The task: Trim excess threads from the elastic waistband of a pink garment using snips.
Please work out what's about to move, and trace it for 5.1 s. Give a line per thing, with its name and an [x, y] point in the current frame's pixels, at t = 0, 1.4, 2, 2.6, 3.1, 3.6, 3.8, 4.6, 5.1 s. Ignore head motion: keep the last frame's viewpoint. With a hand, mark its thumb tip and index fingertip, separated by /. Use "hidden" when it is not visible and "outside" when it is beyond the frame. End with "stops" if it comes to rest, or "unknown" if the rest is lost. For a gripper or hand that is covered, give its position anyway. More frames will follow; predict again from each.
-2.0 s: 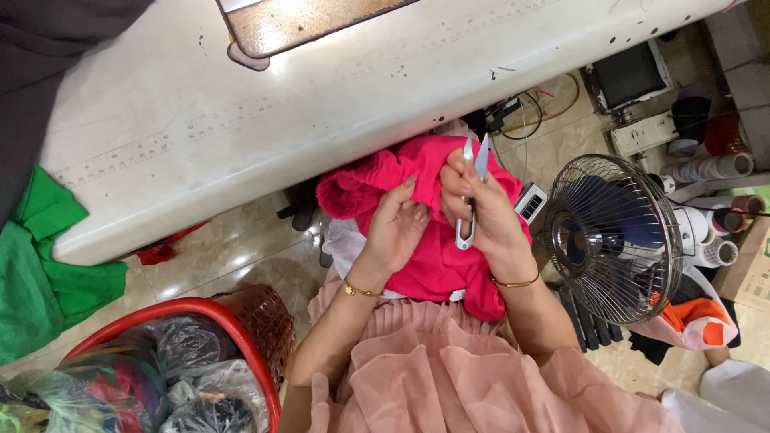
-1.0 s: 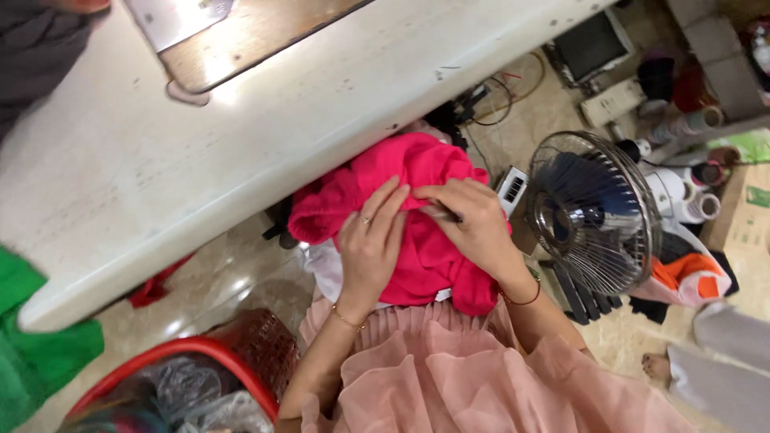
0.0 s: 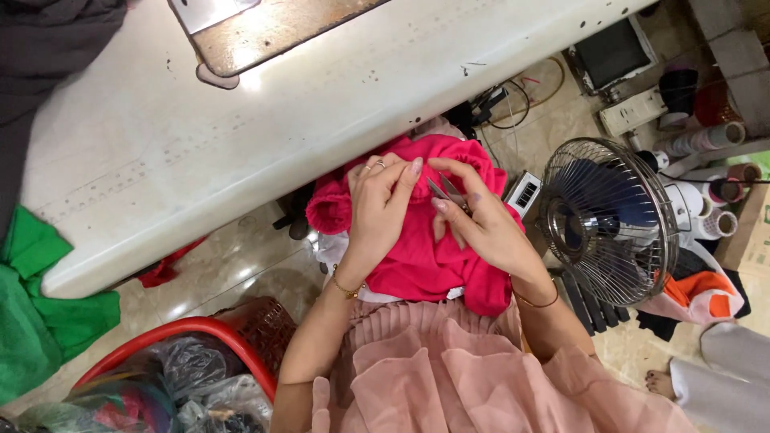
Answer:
metal thread snips: [452, 197] [450, 196] [454, 190] [465, 186] [491, 180] [452, 190] [452, 191] [454, 189] [483, 196]
left hand: [419, 165]/[412, 182] [424, 157]/[419, 176] [420, 158]/[428, 151] [426, 163]/[433, 152] [405, 162]/[411, 156] [399, 162]/[414, 156] [395, 158]/[409, 151] [409, 165]/[409, 154] [408, 174]/[416, 169]
right hand: [439, 205]/[432, 165] [442, 198]/[438, 165] [448, 190]/[436, 165] [437, 185]/[444, 173] [494, 157]/[481, 162] [417, 199]/[418, 176] [414, 192]/[421, 187] [450, 160]/[450, 165] [499, 185]/[482, 188]

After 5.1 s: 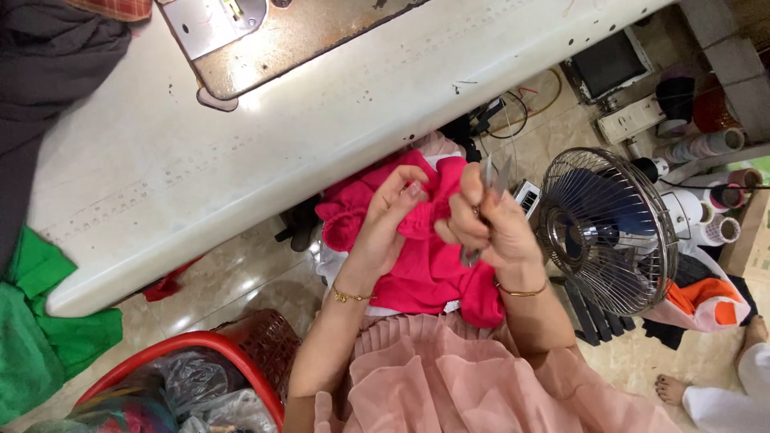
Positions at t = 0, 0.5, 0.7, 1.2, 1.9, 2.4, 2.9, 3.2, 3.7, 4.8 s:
bright pink garment: [419, 239] [424, 233] [427, 228] stops
metal thread snips: [486, 207] [482, 198] [503, 191] [506, 205] [517, 161] [466, 192] [489, 188] [502, 189] [485, 186] [495, 191]
left hand: [412, 187]/[420, 181] [416, 205]/[411, 190] [395, 198]/[388, 197] [431, 180]/[442, 196] [409, 168]/[426, 166] [425, 172]/[429, 165] [431, 174]/[433, 161] [429, 174]/[432, 161] [443, 179]/[449, 175] [441, 184]/[457, 184]
right hand: [501, 196]/[485, 199] [456, 198]/[463, 179] [480, 179]/[489, 173] [481, 191]/[495, 185] [487, 171]/[509, 146] [458, 194]/[451, 162] [471, 187]/[473, 160] [477, 178]/[489, 165] [459, 181]/[467, 176] [493, 162]/[491, 172]

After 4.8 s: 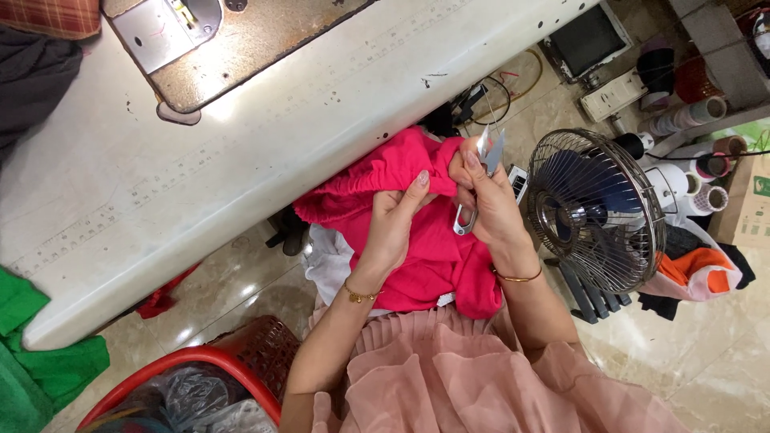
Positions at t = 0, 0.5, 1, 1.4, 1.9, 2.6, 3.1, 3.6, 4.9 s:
metal thread snips: [476, 180] [487, 192] [484, 189] [449, 188] [449, 192] [471, 193] [457, 195] [457, 194] [493, 171]
left hand: [421, 179]/[437, 177] [429, 188]/[437, 190] [418, 183]/[426, 181] [421, 184]/[421, 186] [398, 181]/[422, 181] [390, 174]/[413, 179] [384, 172]/[400, 172] [390, 183]/[400, 177] [330, 184]/[343, 176]
right hand: [472, 151]/[471, 162] [485, 171]/[478, 175] [469, 175]/[466, 185] [448, 198]/[454, 181] [433, 205]/[443, 197] [434, 188]/[465, 199] [436, 189]/[451, 191] [442, 197]/[441, 178] [476, 162]/[494, 154]

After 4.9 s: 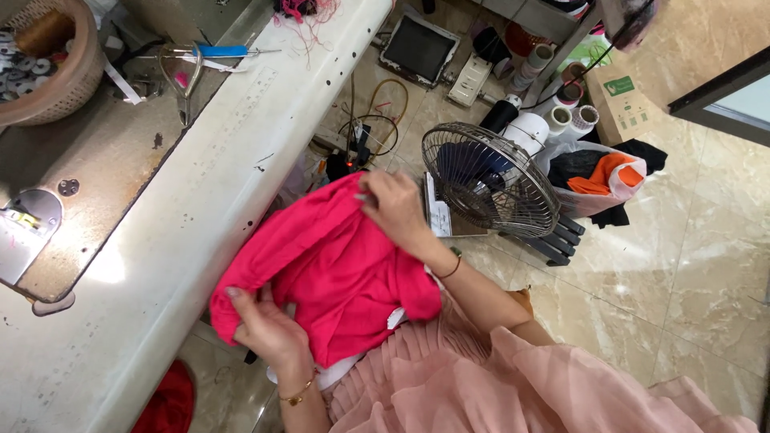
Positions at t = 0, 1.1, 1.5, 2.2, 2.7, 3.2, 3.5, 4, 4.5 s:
bright pink garment: [328, 273] [343, 268] [349, 271] [343, 280] [362, 269] [368, 277] [373, 272] [375, 274] [372, 262]
metal thread snips: [373, 201] [391, 262] [405, 207] [245, 135] [247, 132] [273, 179] [383, 225] [408, 219] [419, 204]
left hand: [231, 291]/[244, 276] [325, 231]/[331, 225] [324, 231]/[328, 224] [323, 236]/[322, 226] [352, 228]/[358, 246] [347, 230]/[345, 222] [342, 225]/[352, 223] [368, 229]/[376, 237] [364, 211]/[372, 204]
right hand: [357, 200]/[364, 188] [397, 237]/[390, 253] [396, 186]/[380, 184] [239, 130]/[238, 117] [241, 132]/[244, 120] [267, 184]/[261, 173] [373, 228]/[365, 207] [393, 216]/[398, 213] [418, 209]/[414, 191]

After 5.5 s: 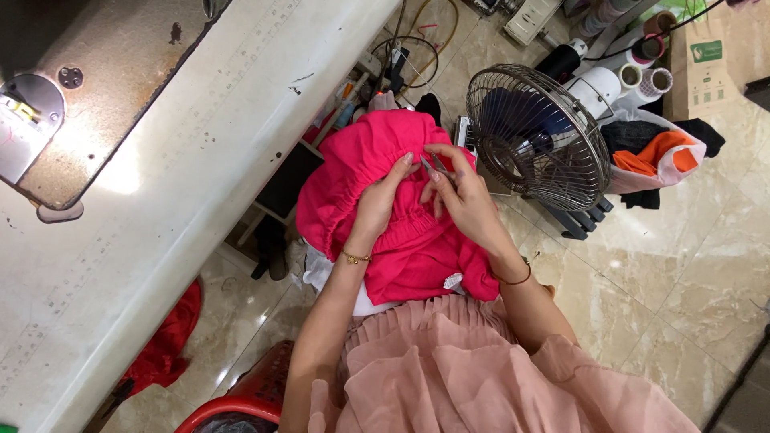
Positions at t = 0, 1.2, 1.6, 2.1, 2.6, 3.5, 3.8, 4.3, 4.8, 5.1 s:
bright pink garment: [391, 207] [399, 221] [398, 218] [400, 220] [400, 224] [407, 217] [403, 215] [402, 218] [397, 221] [404, 214]
metal thread snips: [438, 173] [441, 169] [437, 169] [439, 167] [449, 165] [445, 174] [442, 171] [446, 159] [446, 157] [454, 160]
left hand: [403, 161]/[414, 154] [411, 170]/[410, 158] [411, 172]/[404, 170] [417, 180]/[408, 171] [414, 182]/[403, 180] [419, 183]/[411, 176] [411, 178]/[404, 173] [429, 169]/[417, 163] [425, 168]/[417, 159] [427, 163]/[419, 149]
right hand: [433, 175]/[427, 150] [429, 174]/[432, 157] [426, 178]/[427, 160] [426, 177]/[429, 163] [433, 170]/[438, 159] [427, 176]/[424, 175] [430, 174]/[428, 171] [432, 158]/[427, 148] [439, 156]/[435, 152] [455, 160]/[446, 143]

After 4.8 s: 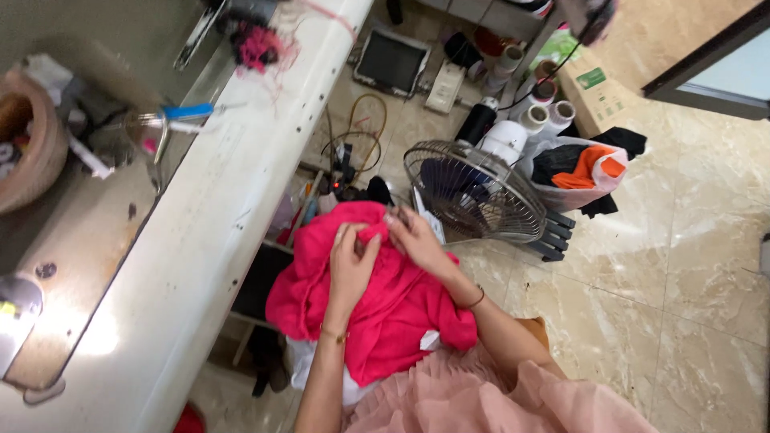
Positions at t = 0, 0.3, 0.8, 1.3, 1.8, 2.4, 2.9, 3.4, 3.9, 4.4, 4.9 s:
metal thread snips: [396, 221] [400, 223] [392, 230] [390, 230] [391, 230] [406, 226] [388, 228] [394, 229] [402, 216] [404, 227] [386, 236]
left hand: [377, 237]/[368, 230] [380, 231]/[369, 222] [381, 232]/[374, 219] [382, 235]/[365, 211] stops
right hand: [389, 222]/[385, 219] [400, 224]/[389, 211] [389, 234]/[380, 216] [384, 234]/[376, 215] [386, 235]/[375, 216] [391, 229]/[390, 223] [373, 236]/[377, 226] [378, 232]/[379, 223] [391, 214]/[392, 214] [385, 228]/[383, 220] [386, 241]/[378, 226]

